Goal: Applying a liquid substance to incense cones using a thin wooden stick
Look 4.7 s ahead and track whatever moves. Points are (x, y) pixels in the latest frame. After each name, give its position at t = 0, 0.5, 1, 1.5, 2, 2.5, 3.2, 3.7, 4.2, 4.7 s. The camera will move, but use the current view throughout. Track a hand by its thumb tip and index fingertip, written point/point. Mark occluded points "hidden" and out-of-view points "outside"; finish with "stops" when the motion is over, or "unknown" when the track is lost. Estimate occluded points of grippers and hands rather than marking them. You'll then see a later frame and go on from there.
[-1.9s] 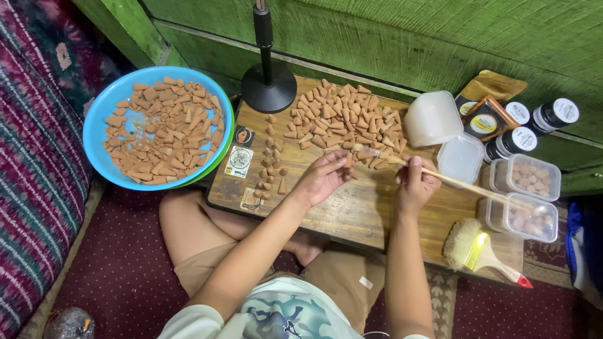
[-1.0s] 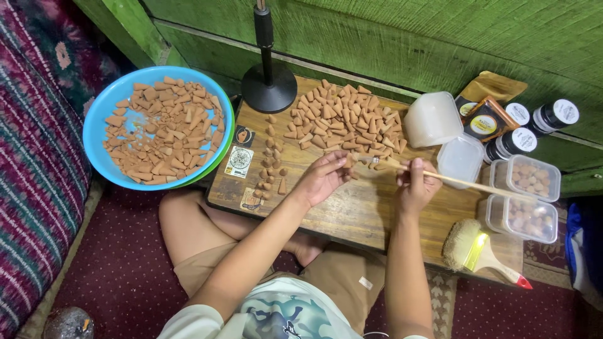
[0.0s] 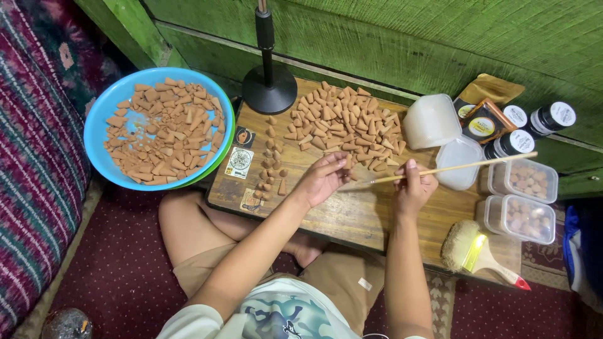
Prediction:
right hand: (413, 161)/(400, 171) (418, 160)/(406, 168) (419, 158)/(406, 162) (413, 158)/(405, 165) (410, 162)/(405, 171) (417, 160)/(406, 168) (420, 159)/(407, 156) (420, 158)/(405, 158) (414, 161)/(402, 166) (416, 160)/(402, 166)

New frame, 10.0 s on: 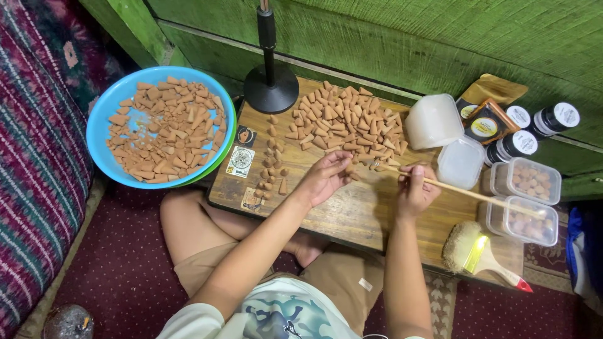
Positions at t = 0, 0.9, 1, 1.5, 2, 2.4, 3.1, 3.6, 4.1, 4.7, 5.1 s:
thin long wooden paintbrush: (450, 187) (454, 185) (452, 190) (450, 188) (444, 180) (445, 180) (452, 184) (449, 176) (397, 166) (367, 170) (372, 177)
brown incense cone: (351, 167) (349, 167) (350, 167) (350, 166) (348, 165) (347, 164) (348, 163) (352, 170) (294, 163) (246, 201) (251, 203)
left hand: (347, 162)/(351, 155) (346, 159)/(344, 160) (346, 159)/(344, 160) (346, 158)/(343, 162) (345, 158)/(343, 162) (343, 157)/(341, 161) (345, 156)/(343, 161) (352, 169)/(343, 164) (297, 167)/(293, 160) (242, 203)/(242, 198) (251, 205)/(245, 200)
right hand: (420, 166)/(406, 170) (423, 170)/(409, 175) (421, 167)/(410, 172) (418, 167)/(407, 172) (422, 167)/(406, 171) (419, 164)/(407, 170) (414, 160)/(403, 167) (419, 157)/(407, 164) (376, 151)/(364, 155) (347, 158)/(337, 164) (353, 165)/(342, 169)

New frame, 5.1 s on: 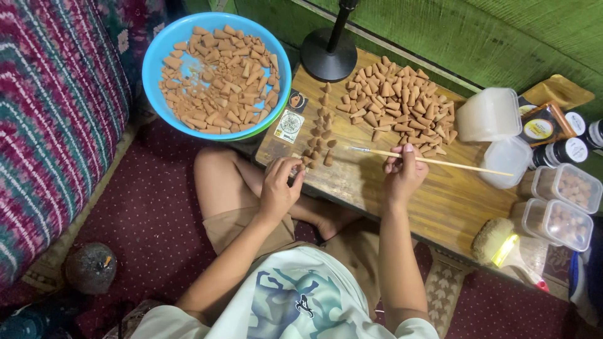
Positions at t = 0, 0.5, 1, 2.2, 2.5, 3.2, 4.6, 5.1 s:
thin long wooden paintbrush: (427, 160) (433, 163) (434, 164) (516, 150) (518, 153) (514, 157) (504, 163) (509, 164)
left hand: (303, 170)/(301, 164) (305, 170)/(302, 161) (305, 172)/(301, 163) (384, 137)/(388, 129) (404, 126)/(409, 122) (407, 133)/(412, 124) stops
right hand: (410, 145)/(396, 148) (416, 148)/(401, 152) (417, 149)/(402, 153) (490, 128)/(472, 131) (497, 131)/(477, 133) (477, 133)/(460, 137) (474, 128)/(459, 135) (477, 134)/(460, 138)

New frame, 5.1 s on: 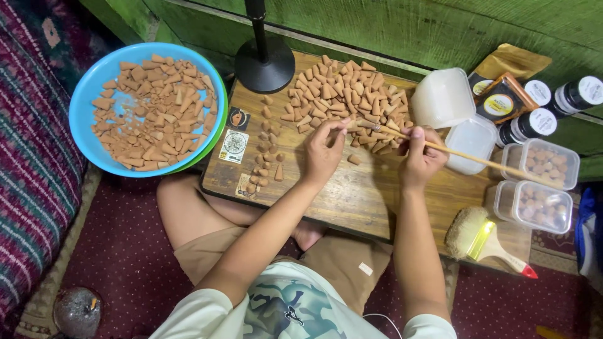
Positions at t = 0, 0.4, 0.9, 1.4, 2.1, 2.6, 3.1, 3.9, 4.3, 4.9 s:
thin long wooden paintbrush: (455, 153) (454, 154) (451, 152) (452, 144) (446, 144) (443, 142) (450, 147) (448, 145) stops

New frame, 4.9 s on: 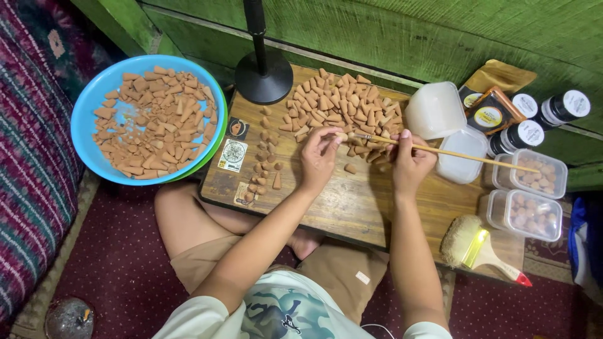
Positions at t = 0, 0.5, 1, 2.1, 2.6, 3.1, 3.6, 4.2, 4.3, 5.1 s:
thin long wooden paintbrush: (440, 152) (442, 153) (444, 154) (439, 154) (417, 160) (371, 165) (370, 167) (368, 167) (369, 167) (405, 163)
brown incense cone: (341, 137) (342, 137) (343, 137) (343, 138) (306, 152) (243, 179) (236, 174) (238, 175) (238, 175) hidden
left hand: (339, 137)/(338, 129) (339, 137)/(339, 128) (338, 137)/(335, 128) (338, 139)/(340, 134) (304, 153)/(305, 147) (245, 178)/(242, 172) (237, 173)/(237, 167) (241, 175)/(241, 167) (242, 175)/(242, 168) (267, 168)/(267, 156)
right hand: (407, 130)/(393, 137) (406, 130)/(393, 137) (412, 132)/(398, 139) (407, 133)/(393, 139) (392, 143)/(377, 147) (348, 150)/(336, 155) (346, 153)/(335, 159) (347, 153)/(335, 158) (348, 153)/(336, 158) (380, 146)/(368, 149)

